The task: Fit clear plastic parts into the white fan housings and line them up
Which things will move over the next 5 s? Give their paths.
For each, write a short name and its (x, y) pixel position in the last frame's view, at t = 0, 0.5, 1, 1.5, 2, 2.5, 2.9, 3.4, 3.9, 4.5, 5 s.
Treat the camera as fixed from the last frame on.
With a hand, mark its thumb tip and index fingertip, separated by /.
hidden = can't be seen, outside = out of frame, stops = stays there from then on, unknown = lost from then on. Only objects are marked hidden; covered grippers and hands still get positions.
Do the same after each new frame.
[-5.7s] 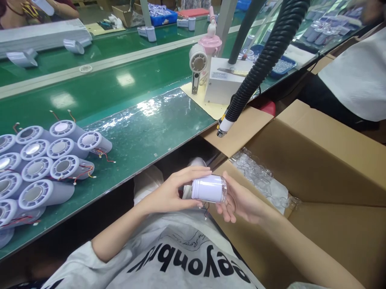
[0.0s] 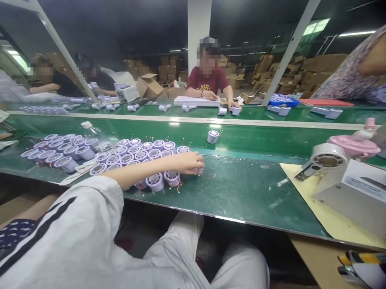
white fan housing with wires: (197, 167) (237, 269) (235, 274) (241, 268) (222, 272) (205, 277) outside outside outside outside outside
clear plastic sleeve: hidden (264, 271) (261, 277) (260, 279) (241, 273) (223, 268) outside outside outside outside outside
left hand: (201, 177)/(204, 173) (252, 227)/(251, 271) (259, 276)/(255, 255) outside/(264, 254) (212, 288)/(230, 272) outside/(201, 257) outside/(234, 286) outside outside outside outside/(235, 275)

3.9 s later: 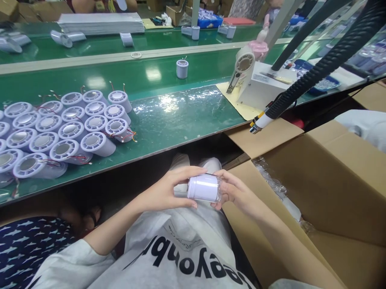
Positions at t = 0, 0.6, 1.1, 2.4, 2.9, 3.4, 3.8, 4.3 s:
white fan housing with wires: (203, 188) (202, 189) (201, 187) (156, 67) stops
white fan housing with wires: (119, 129) (119, 129) (119, 129) (119, 129) (123, 131) (139, 127) (154, 126) (192, 175)
clear plastic sleeve: (207, 189) (207, 189) (203, 188) (156, 69) stops
clear plastic sleeve: hidden hidden hidden hidden hidden (223, 172) (215, 164) (209, 163)
left hand: (199, 210)/(209, 171) (198, 207)/(207, 171) (193, 201)/(200, 166) unknown
right hand: (217, 181)/(212, 180) (213, 169)/(201, 198) (207, 201)/(201, 173) unknown

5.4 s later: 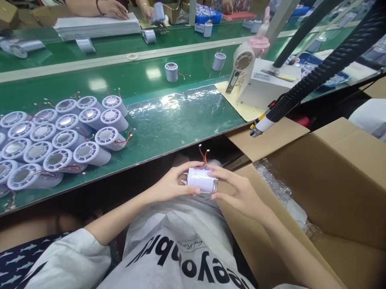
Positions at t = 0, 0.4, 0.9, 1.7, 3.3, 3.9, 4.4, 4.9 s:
white fan housing with wires: (201, 180) (203, 183) (203, 185) (204, 187) hidden (188, 70) stops
white fan housing with wires: (110, 138) (110, 138) (110, 138) (110, 138) hidden (110, 140) (180, 185) (198, 180)
clear plastic sleeve: (205, 181) (207, 185) (208, 186) (208, 187) hidden (187, 71) stops
clear plastic sleeve: hidden hidden hidden hidden hidden hidden (205, 170) (210, 178)
left hand: (200, 193)/(205, 165) (200, 205)/(206, 164) (201, 208)/(209, 168) (201, 208)/(210, 172) unknown
right hand: (211, 195)/(207, 175) (213, 197)/(211, 174) (216, 184)/(212, 176) (214, 168)/(204, 194) (259, 175)/(259, 175) unknown

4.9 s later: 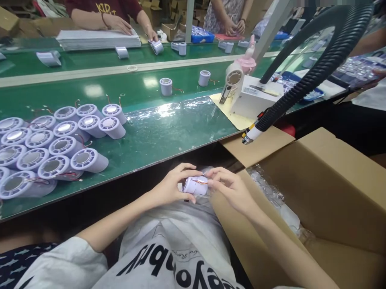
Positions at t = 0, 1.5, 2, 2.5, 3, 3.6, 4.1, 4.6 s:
white fan housing with wires: (196, 185) (201, 190) (241, 156) (240, 162) (221, 196) (218, 199) (219, 201) (219, 203)
clear plastic sleeve: (207, 184) (205, 192) (236, 161) (234, 166) (221, 198) (220, 202) stops
left hand: (199, 204)/(203, 175) (196, 208)/(205, 172) (242, 153)/(241, 145) (228, 170)/(233, 151) (209, 219)/(225, 180) (207, 222)/(222, 182) (212, 220)/(223, 188) (211, 223)/(221, 184)
right hand: (209, 180)/(214, 191) (215, 183)/(208, 181) (243, 158)/(231, 157) (246, 165)/(237, 161) (231, 183)/(219, 195) (229, 183)/(213, 201) (230, 187)/(211, 207) (224, 221)/(228, 193)

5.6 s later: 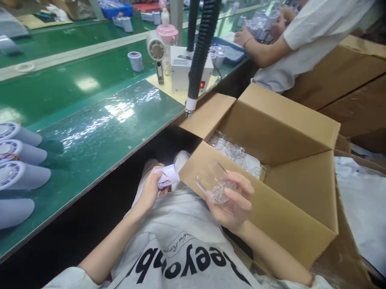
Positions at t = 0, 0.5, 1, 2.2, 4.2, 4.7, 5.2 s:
white fan housing with wires: (168, 177) (167, 199) (166, 190) (157, 179) (154, 183) (167, 178) (169, 176)
clear plastic sleeve: (215, 185) (216, 201) (385, 268) hidden hidden hidden hidden
clear plastic sleeve: hidden hidden hidden hidden (208, 151) (204, 161) (174, 172)
left hand: (163, 172)/(167, 175) (165, 187)/(171, 191) (165, 181)/(169, 183) (155, 168)/(158, 171) (152, 172)/(154, 175) (168, 165)/(173, 170) (176, 194)/(174, 164)
right hand: (208, 193)/(224, 191) (213, 218)/(229, 195) (353, 265)/outside (230, 155)/(231, 151) (205, 152)/(206, 150) (202, 169)/(191, 155) (178, 166)/(186, 175)

